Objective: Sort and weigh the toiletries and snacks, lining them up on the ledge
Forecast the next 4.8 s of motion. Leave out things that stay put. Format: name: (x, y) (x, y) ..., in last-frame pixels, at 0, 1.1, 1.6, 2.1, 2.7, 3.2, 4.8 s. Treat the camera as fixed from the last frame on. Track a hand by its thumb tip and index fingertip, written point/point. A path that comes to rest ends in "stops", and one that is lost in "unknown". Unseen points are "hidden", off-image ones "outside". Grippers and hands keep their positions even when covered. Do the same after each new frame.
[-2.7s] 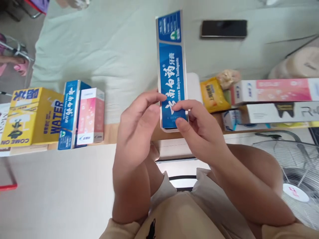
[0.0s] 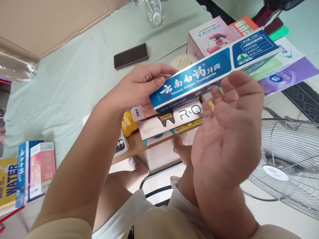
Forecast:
large blue Yunnan Baiyao toothpaste box: (214, 72) hidden hidden hidden (213, 79) stops
pink and white toothpaste box: (42, 169) (42, 169) (46, 173) outside (94, 135) (89, 140) (125, 79)
left hand: (164, 84)/(170, 77) outside/(8, 206) outside outside (79, 170)/(79, 155) (98, 177)/(77, 154) (114, 102)/(112, 84)
right hand: (199, 106)/(226, 55) (52, 198)/(43, 198) (46, 155)/(43, 153) unknown

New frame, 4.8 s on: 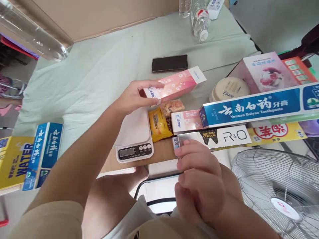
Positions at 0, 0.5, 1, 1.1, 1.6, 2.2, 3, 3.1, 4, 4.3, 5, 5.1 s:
pink and white toothpaste box: (174, 86) (186, 90) (186, 95) stops
blue Yunnan Baiyao toothpaste box: (43, 155) (43, 155) (43, 155) (43, 155) (43, 155) (47, 152) (81, 128) (93, 118) (140, 119) (138, 117) (133, 109) (133, 101)
left hand: (160, 105)/(161, 88) (171, 93)/(175, 88) (146, 90)/(148, 88) (124, 101)/(127, 100) (14, 179)/(31, 169) outside unknown

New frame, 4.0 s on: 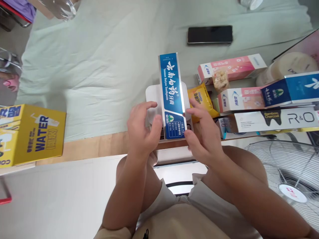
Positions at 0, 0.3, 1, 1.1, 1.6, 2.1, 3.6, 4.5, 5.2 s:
blue Yunnan Baiyao toothpaste box: (172, 96) (170, 94) (180, 80) (185, 69) (225, 48) (223, 55) (232, 58) stops
yellow COME ON WATER box: (27, 135) (27, 135) (27, 135) (27, 135) (27, 135) (27, 135) (30, 138) (161, 90) (153, 90)
left hand: (159, 114)/(160, 107) (171, 122)/(168, 106) (170, 104)/(162, 94) (172, 84)/(164, 83) (217, 16)/(209, 28) (213, 38)/(209, 42) outside (96, 111)/(111, 87) (121, 95)/(132, 87)
right hand: (183, 132)/(184, 111) (177, 135)/(175, 111) (193, 148)/(187, 114) (198, 149)/(193, 117) (243, 141)/(242, 116) (244, 130)/(250, 104) (15, 124)/(17, 112) (191, 131)/(197, 94) (192, 125)/(204, 91)

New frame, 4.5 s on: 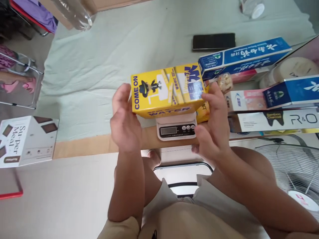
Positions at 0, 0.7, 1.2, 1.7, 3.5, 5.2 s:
yellow COME ON WATER box: (168, 91) (161, 91) (159, 82) outside hidden hidden
white Super Meal box: (26, 141) (26, 141) (26, 141) (26, 141) (26, 141) (93, 112)
left hand: (118, 107)/(127, 88) (136, 95)/(143, 88) (140, 95)/(119, 53) unknown
right hand: (196, 127)/(202, 94) (197, 122)/(208, 91) (212, 129)/(233, 82) unknown

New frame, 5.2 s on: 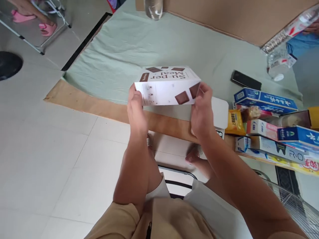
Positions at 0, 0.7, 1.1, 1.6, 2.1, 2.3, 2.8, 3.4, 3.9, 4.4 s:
white Super Meal box: (167, 85) (215, 106) (211, 105) (218, 96) (291, 68) (292, 84) (289, 89) (290, 89) (304, 87) (254, 88)
left hand: (137, 88)/(148, 83) (206, 101)/(199, 100) (209, 102)/(201, 98) (235, 105)/(235, 97) outside/(317, 54) (303, 69)/(305, 61) (295, 82)/(291, 70) (297, 87)/(287, 70) (313, 70)/(307, 64) (253, 79)/(244, 73)
right hand: (195, 98)/(196, 86) (242, 138)/(255, 125) (234, 135)/(251, 120) (258, 136)/(275, 120) outside outside outside outside outside (282, 119)/(313, 96)

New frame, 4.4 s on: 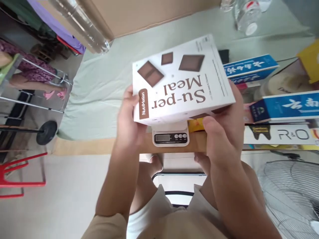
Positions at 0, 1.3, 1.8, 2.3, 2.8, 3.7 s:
large blue Yunnan Baiyao toothpaste box: (292, 106) (292, 106) (292, 106) (292, 106) (292, 106) outside
white Super Meal box: (182, 82) (62, 137) (61, 142) (60, 139) stops
left hand: (143, 92)/(146, 83) (40, 161)/(44, 156) (43, 163)/(38, 161) (13, 178)/(10, 175) (85, 149)/(96, 136) (302, 120)/(303, 92)
right hand: (202, 119)/(220, 78) (71, 128)/(66, 118) (65, 128)/(65, 122) (34, 133)/(52, 125) (132, 169)/(130, 166) outside/(304, 166)

